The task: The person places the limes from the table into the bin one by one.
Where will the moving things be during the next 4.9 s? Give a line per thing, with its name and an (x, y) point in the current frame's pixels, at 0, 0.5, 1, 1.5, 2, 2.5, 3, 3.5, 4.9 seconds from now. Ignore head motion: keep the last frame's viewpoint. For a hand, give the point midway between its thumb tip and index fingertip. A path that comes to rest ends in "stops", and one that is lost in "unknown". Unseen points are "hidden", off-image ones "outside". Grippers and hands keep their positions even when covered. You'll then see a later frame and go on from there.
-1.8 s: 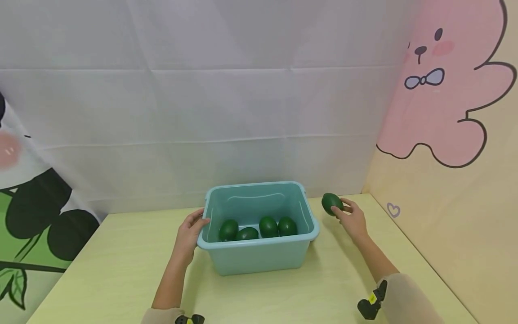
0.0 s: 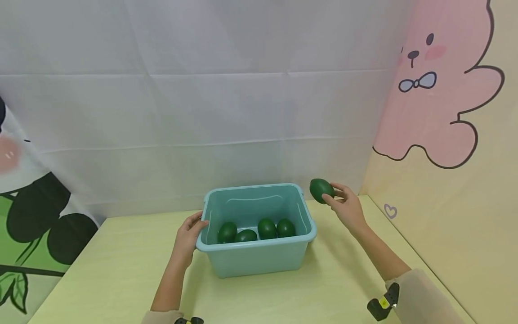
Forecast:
green lime: (321, 190) (313, 189) (299, 188) (282, 189) (269, 191) (257, 193) (249, 193) (244, 224) (244, 224)
right hand: (320, 189) (311, 187) (296, 187) (281, 187) (266, 189) (254, 191) (245, 191) (246, 194) (282, 183)

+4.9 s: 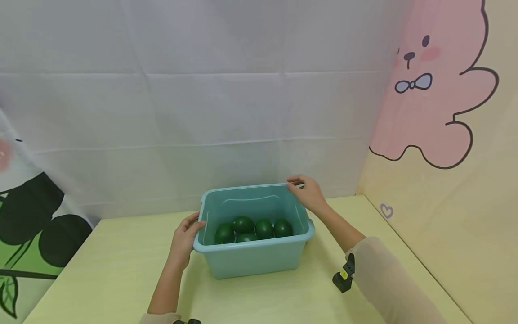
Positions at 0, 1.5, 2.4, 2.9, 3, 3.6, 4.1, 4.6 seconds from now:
green lime: hidden hidden hidden hidden (315, 228) (315, 223) (318, 215) (319, 208)
right hand: (280, 183) (304, 208) (300, 225) (300, 226) (300, 226) (307, 219) (313, 209) (314, 202)

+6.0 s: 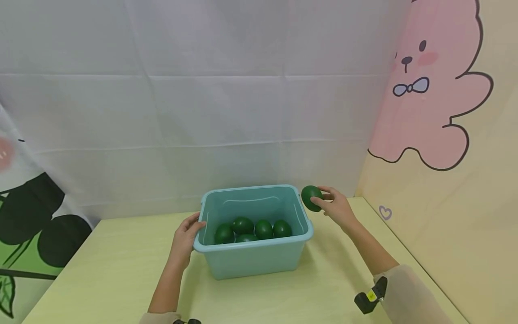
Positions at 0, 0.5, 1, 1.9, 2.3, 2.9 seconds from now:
green lime: (312, 198) (304, 196) (294, 194) (274, 199) (270, 201) (243, 235)
right hand: (308, 193) (300, 190) (289, 188) (269, 193) (264, 194) (269, 191)

